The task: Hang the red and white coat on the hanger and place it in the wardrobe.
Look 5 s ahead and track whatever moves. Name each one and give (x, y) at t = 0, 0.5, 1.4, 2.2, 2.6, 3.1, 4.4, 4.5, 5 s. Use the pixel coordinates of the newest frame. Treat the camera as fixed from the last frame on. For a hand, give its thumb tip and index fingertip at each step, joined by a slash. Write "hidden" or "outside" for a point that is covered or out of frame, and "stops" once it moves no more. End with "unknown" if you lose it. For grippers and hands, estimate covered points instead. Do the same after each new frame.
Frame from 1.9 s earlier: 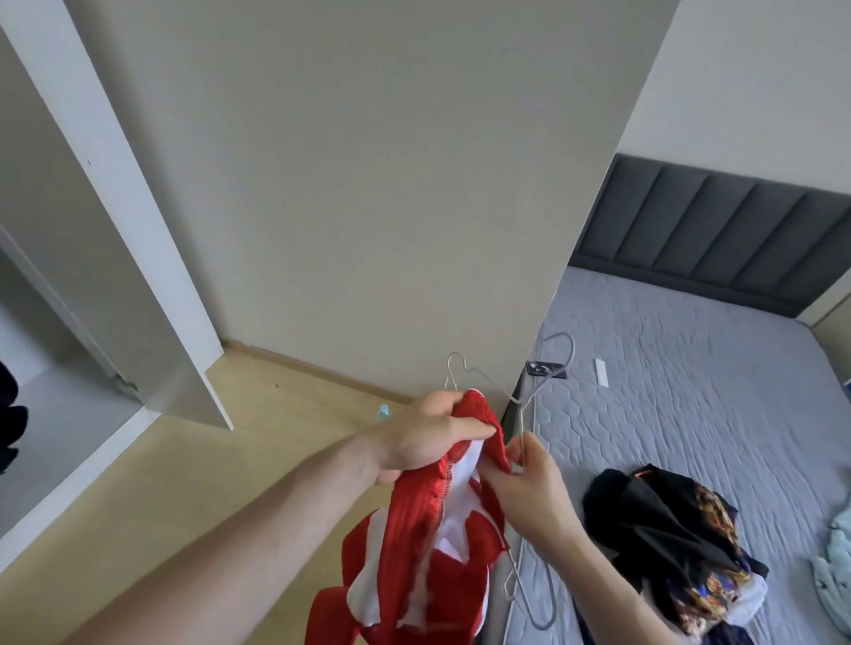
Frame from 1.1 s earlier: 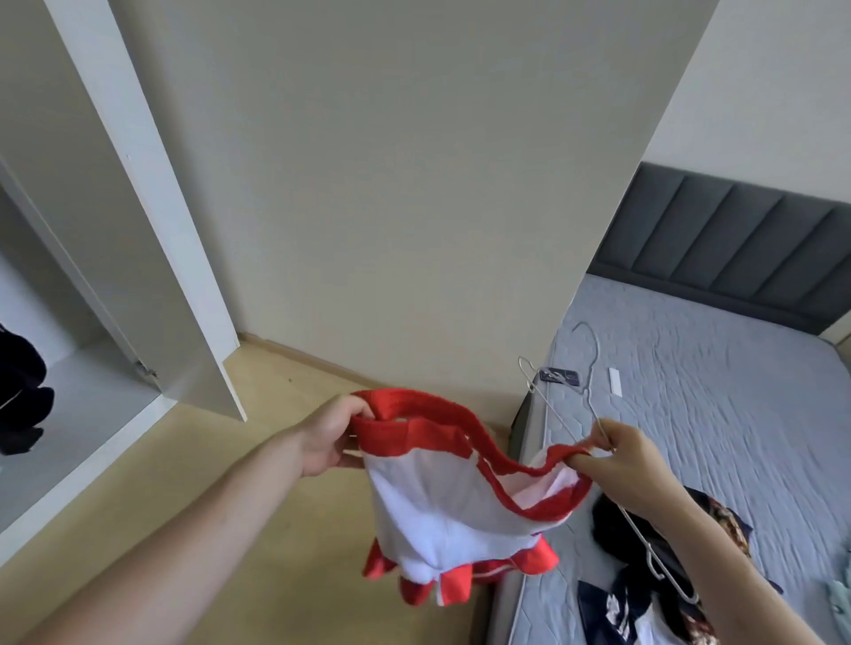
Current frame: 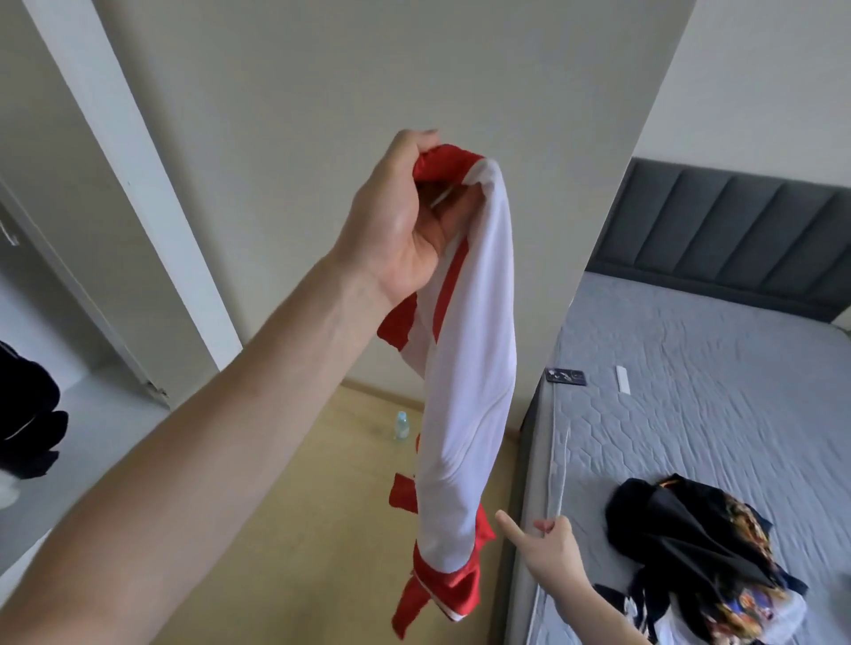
red and white zip jacket: (463, 386) (499, 360) (512, 522) (455, 470) (401, 443) (414, 437) (522, 498) (540, 499) (558, 503)
white wire hanger: (558, 485) (463, 562) (552, 440) (574, 428) (567, 444) (494, 536) (540, 320) (557, 320) (615, 323)
left hand: (443, 145)/(455, 169) (491, 119)/(516, 136) (427, 480)/(429, 451) (441, 348)/(455, 347) (394, 315)/(419, 310) (387, 274)/(410, 270) (512, 463)/(509, 443) (497, 476)/(517, 461) (563, 474)/(562, 480)
right hand: (494, 517)/(531, 532) (471, 499)/(448, 519) (529, 419)/(534, 418) (552, 439)/(574, 463) (513, 472)/(547, 484) (468, 465)/(460, 522) (510, 368)/(553, 354) (525, 367)/(570, 352) (587, 375)/(635, 359)

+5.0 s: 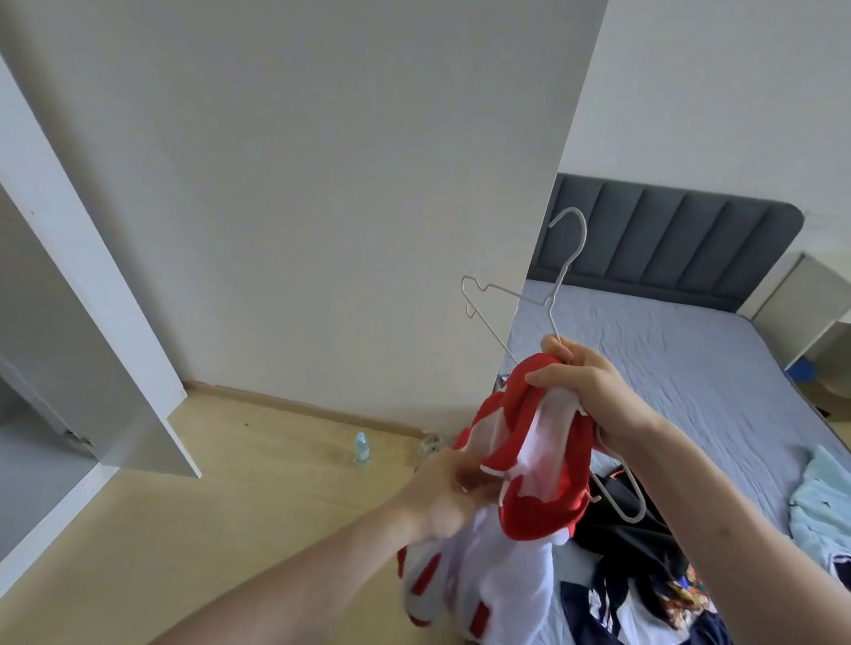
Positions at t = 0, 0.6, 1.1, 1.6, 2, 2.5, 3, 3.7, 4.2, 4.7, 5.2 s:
red and white zip jacket: (512, 512) (456, 514) (457, 577) (455, 586) (466, 565) (474, 535) (443, 515) (370, 476) (403, 462) (429, 456) (405, 420)
white wire hanger: (549, 332) (558, 361) (533, 411) (506, 457) (524, 420) (531, 379) (524, 382) (518, 412) (484, 378) (525, 357) (515, 326)
left hand: (516, 482)/(515, 488) (442, 426)/(435, 449) (480, 465)/(474, 486) (454, 481)/(453, 502) (466, 494)/(466, 513) (434, 503)/(433, 517) (453, 413)/(445, 418) (375, 375)/(398, 365) (468, 370)/(456, 377) (461, 320)/(450, 330) (453, 272)/(439, 280)
right hand: (528, 384)/(569, 365) (509, 389)/(551, 398) (501, 438)/(528, 440) (469, 456)/(492, 500) (491, 450)/(502, 454) (503, 420)/(528, 418) (518, 382)/(529, 413) (550, 396)/(527, 405) (491, 375)/(485, 398) (574, 373)/(558, 365) (517, 453)/(525, 451)

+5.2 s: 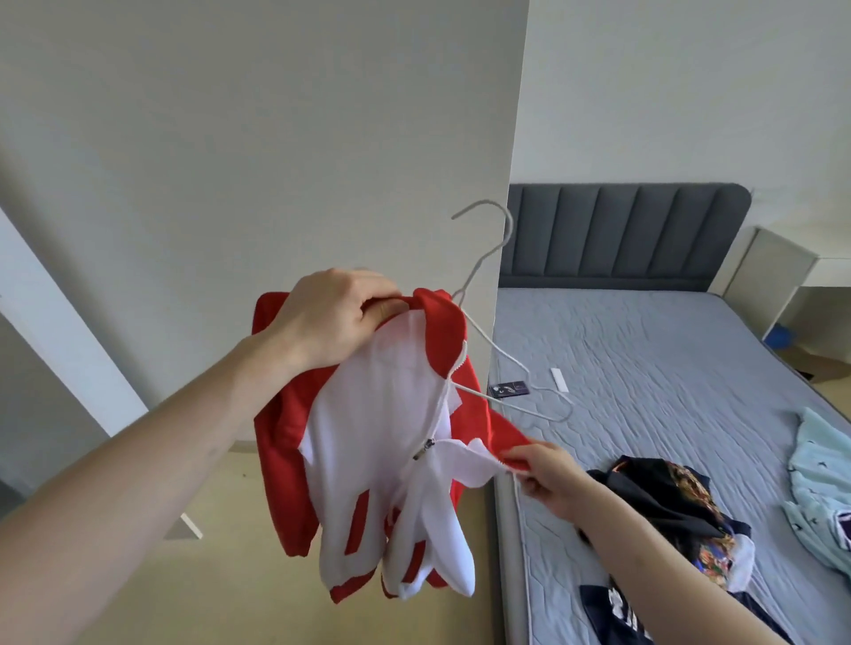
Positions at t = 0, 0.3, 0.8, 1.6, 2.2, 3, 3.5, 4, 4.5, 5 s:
red and white zip jacket: (386, 446) (395, 450) (450, 456) (460, 429) (656, 492) (702, 556) (624, 580) (623, 570) (619, 573) (614, 568)
white wire hanger: (472, 339) (420, 329) (434, 302) (493, 302) (698, 383) (662, 485) (543, 505) stops
left hand: (406, 298)/(397, 306) (355, 309)/(351, 315) (396, 318)/(386, 348) (456, 320)/(428, 353) (658, 399)/(635, 431) (654, 514)/(664, 529) (539, 528)/(539, 530) (576, 559)/(577, 556) (577, 560)/(574, 556) (543, 528)/(543, 525)
right hand: (502, 461)/(509, 457) (568, 387)/(582, 385) (456, 328)/(447, 320) (481, 431)/(482, 430) (656, 491)/(650, 508) (713, 572)/(709, 580) (603, 569)/(598, 577) (591, 566)/(579, 565) (585, 580)/(586, 576) (590, 578)/(592, 579)

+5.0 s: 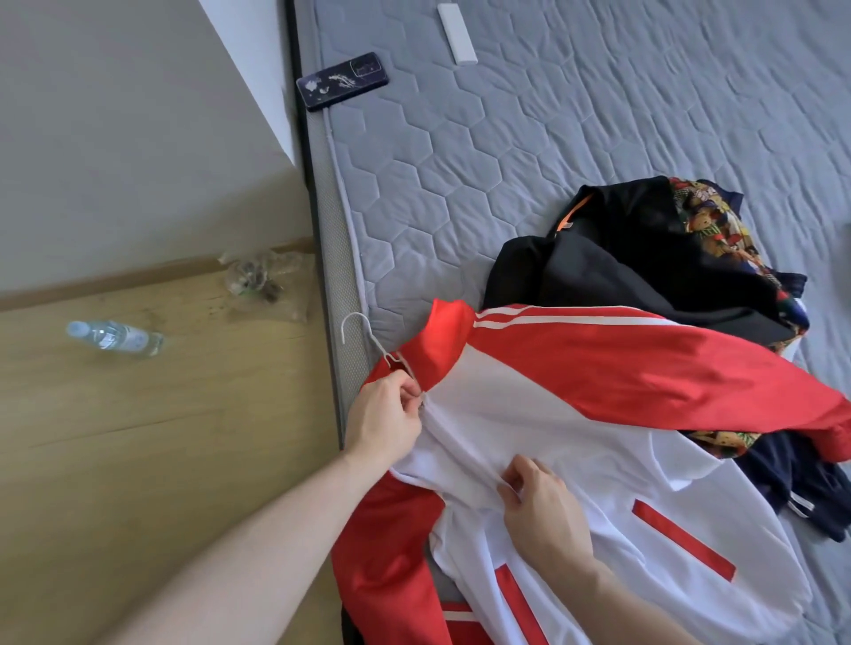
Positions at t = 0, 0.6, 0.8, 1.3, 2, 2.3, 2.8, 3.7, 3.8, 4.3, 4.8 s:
red and white zip jacket: (558, 459) (562, 491) outside hidden hidden hidden hidden hidden hidden hidden hidden
white wire hanger: (386, 356) (381, 378) hidden hidden hidden hidden hidden hidden hidden hidden hidden
left hand: (413, 397)/(414, 394) (341, 462)/(356, 480) outside unknown
right hand: (507, 481)/(511, 488) (534, 517)/(533, 481) outside/(706, 525) unknown

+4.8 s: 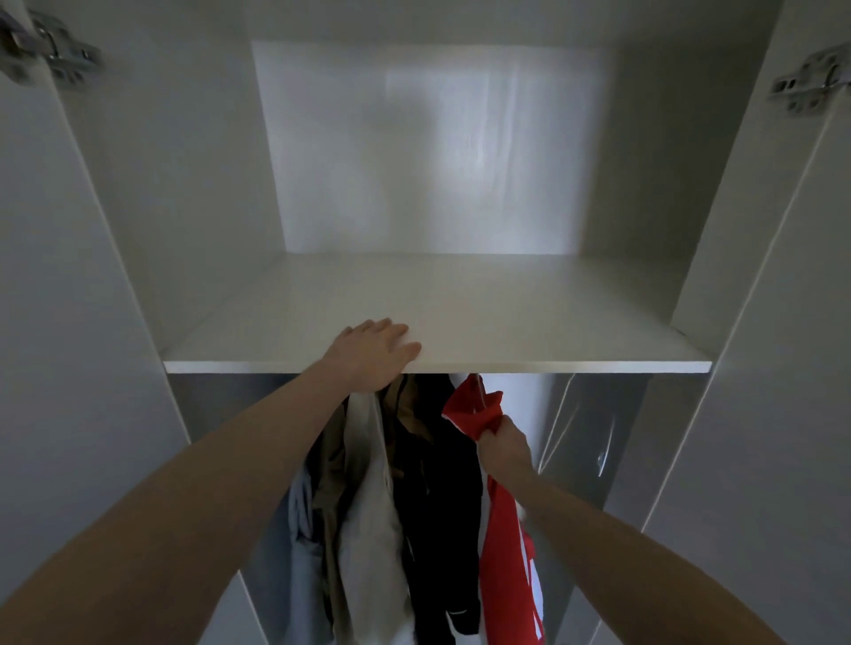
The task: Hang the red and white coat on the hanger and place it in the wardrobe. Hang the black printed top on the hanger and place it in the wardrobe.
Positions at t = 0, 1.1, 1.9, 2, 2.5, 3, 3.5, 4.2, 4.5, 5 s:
red and white zip jacket: (503, 525) (558, 537) (469, 521) (467, 523) (475, 520) stops
white wire hanger: (480, 383) (546, 401) hidden hidden hidden hidden hidden hidden hidden hidden
rose-gold wire hanger: (558, 426) (558, 426) (558, 426) (558, 426) (558, 426) (554, 413) (534, 414) (567, 513) outside hidden
left hand: (415, 344)/(403, 323) (415, 343)/(402, 322) (418, 341)/(404, 322) (417, 341)/(402, 322) (418, 340)/(402, 322) (415, 341)/(402, 322) (416, 341)/(402, 322) (408, 344)/(402, 342) (450, 593)/(459, 555) outside
right hand: (489, 432)/(484, 432) (571, 455)/(568, 454) (471, 422)/(467, 419) (465, 428)/(461, 423) (520, 426)/(536, 409) (541, 448)/(540, 441) (535, 452)/(522, 447) (580, 592)/(560, 594) outside unknown

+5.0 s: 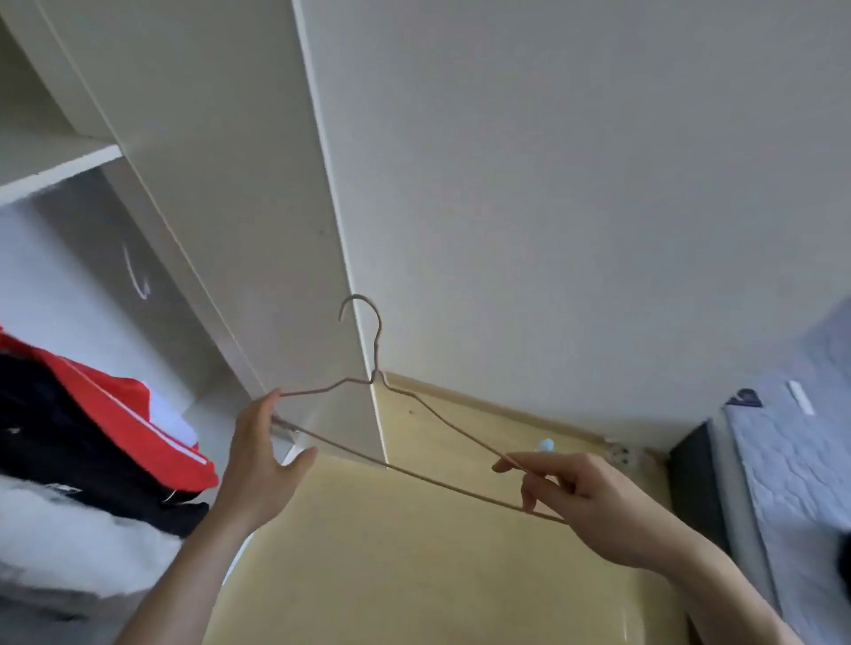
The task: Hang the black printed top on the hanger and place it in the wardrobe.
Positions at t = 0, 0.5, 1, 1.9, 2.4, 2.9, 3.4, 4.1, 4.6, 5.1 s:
rose-gold wire hanger: (392, 426) outside outside outside outside outside outside outside outside outside
black top with colorful print: (844, 559) (844, 559) (844, 559) (844, 559) (844, 559) (844, 559) outside outside outside outside
left hand: (311, 451)/(281, 396) (646, 506)/(607, 437) (844, 493)/(836, 476) outside outside outside outside outside outside outside
right hand: (524, 470)/(496, 468) outside outside outside outside outside outside outside outside outside

